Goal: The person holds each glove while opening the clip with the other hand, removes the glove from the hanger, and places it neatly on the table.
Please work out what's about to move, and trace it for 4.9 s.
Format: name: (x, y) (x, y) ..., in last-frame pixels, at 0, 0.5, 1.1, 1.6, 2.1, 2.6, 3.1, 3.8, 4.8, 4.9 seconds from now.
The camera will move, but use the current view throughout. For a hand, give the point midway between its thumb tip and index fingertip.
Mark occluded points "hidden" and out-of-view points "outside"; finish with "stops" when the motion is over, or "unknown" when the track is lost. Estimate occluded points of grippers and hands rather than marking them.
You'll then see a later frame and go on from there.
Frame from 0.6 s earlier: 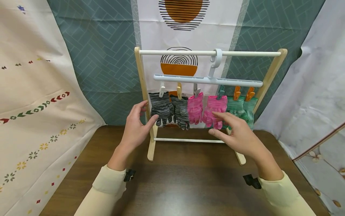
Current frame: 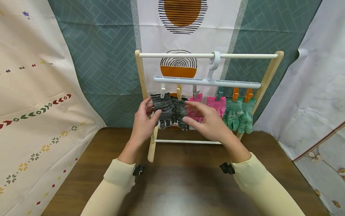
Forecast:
gray striped knit glove: (163, 110) (163, 112) (163, 118) (164, 120) (163, 121) (162, 121) (159, 124) (147, 127) (131, 132) (129, 133)
left hand: (154, 104) (154, 106) (156, 109) (157, 111) (157, 112) (156, 113) (153, 115) (140, 121) (123, 122) (122, 123)
right hand: (183, 112) (170, 100) (163, 94) stops

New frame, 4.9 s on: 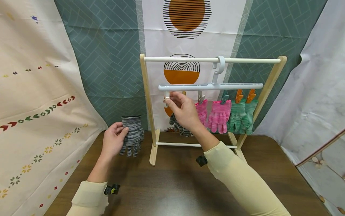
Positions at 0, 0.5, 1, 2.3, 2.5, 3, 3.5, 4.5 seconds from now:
gray striped knit glove: (132, 136) (123, 140) (121, 145) (118, 152) (118, 153) (118, 154) (115, 155) (115, 155)
left hand: (125, 125) (118, 129) (115, 132) (111, 142) (111, 143) (111, 142) (114, 137) (132, 127)
right hand: (165, 98) (164, 97) (163, 97) (167, 98) (171, 100) (185, 99) (186, 99) (183, 96)

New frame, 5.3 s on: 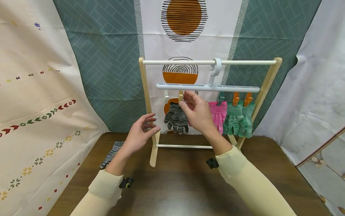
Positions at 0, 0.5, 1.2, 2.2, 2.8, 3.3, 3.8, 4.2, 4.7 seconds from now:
gray striped knit glove: (177, 118) (177, 118) (173, 121) (172, 127) (175, 130) (173, 132) (169, 136) (161, 138) (151, 142)
left hand: (156, 121) (166, 112) (168, 112) (169, 115) (169, 119) (167, 121) (162, 124) (154, 127) (143, 131)

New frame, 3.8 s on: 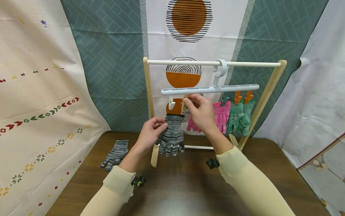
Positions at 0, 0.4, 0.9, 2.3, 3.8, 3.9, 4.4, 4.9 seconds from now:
gray striped knit glove: (172, 135) (164, 137) (154, 141) (139, 150) (141, 151) stops
left hand: (165, 124) (156, 126) (145, 130) (134, 139) stops
right hand: (182, 98) (182, 98) (182, 99) (183, 98) (184, 97) (185, 97) (188, 99) (195, 100)

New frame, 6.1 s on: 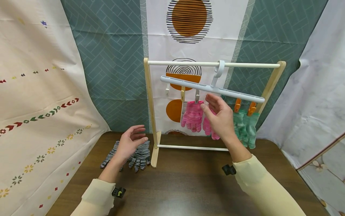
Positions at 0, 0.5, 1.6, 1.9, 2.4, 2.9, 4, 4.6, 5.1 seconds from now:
pink knit glove: (192, 116) (192, 116) (192, 116) (192, 116) (192, 122) (193, 124) (191, 129) stops
left hand: (144, 133) (156, 132) (171, 128) (174, 125) (181, 117) (188, 116) (189, 119) (188, 119) (185, 118)
right hand: (203, 100) (199, 98) (195, 97) (195, 98) (196, 99) (196, 100) (198, 98) (195, 99) (194, 99)

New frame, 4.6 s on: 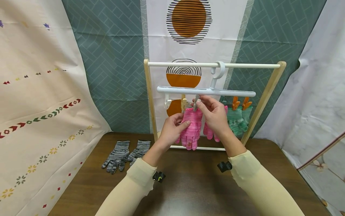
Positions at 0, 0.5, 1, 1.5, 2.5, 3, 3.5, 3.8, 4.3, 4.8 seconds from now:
pink knit glove: (190, 128) (190, 127) (191, 128) (190, 128) (187, 130) (182, 132) (175, 136) (169, 138) (162, 141) (154, 143)
pale blue clip hanger: (209, 92) (213, 92) (217, 93) (218, 93) (220, 92) (221, 92) (219, 90) stops
left hand: (188, 118) (186, 118) (186, 119) (186, 120) (182, 122) (177, 124) (170, 127) (164, 129) (156, 132) (149, 135)

